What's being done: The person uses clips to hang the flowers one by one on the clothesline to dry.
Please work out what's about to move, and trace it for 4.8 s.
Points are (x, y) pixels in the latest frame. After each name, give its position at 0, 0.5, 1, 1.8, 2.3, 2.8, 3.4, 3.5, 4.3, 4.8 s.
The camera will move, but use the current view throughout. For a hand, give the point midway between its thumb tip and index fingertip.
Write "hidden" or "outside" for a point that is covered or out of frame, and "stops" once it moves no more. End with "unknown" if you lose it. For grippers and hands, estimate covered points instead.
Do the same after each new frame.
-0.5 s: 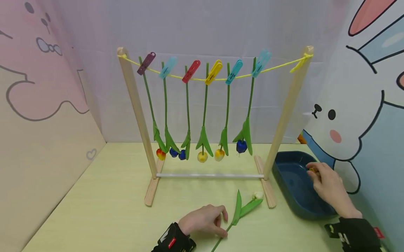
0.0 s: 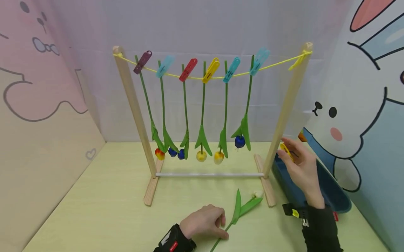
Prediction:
white tulip with green stem: (232, 222) (232, 222) (231, 222) (230, 221) (227, 218) (232, 216) (235, 212) (235, 212) (224, 192) (228, 184)
yellow clothespin: (287, 150) (277, 148) (285, 146) (286, 146) (284, 146) (284, 146) (285, 145) (287, 145) (295, 148) (295, 142)
left hand: (224, 232) (221, 236) (218, 236) (216, 234) (215, 227) (222, 228) (227, 220) (227, 218) (218, 189) (227, 179)
right hand: (280, 146) (274, 147) (283, 143) (282, 144) (280, 144) (280, 145) (282, 145) (283, 144) (292, 144) (289, 140)

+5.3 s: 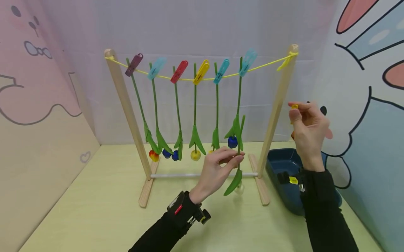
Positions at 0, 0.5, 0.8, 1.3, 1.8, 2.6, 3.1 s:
white tulip with green stem: (239, 165) (253, 145) (258, 134) (261, 118) (262, 114) stops
yellow clothespin: (294, 112) (295, 81) (294, 65) (289, 54) (284, 51) (272, 59) (270, 64)
left hand: (242, 160) (257, 140) (262, 125) (269, 106) (268, 98) stops
right hand: (288, 106) (290, 72) (290, 54) (291, 34) (286, 32) (271, 42) (272, 47)

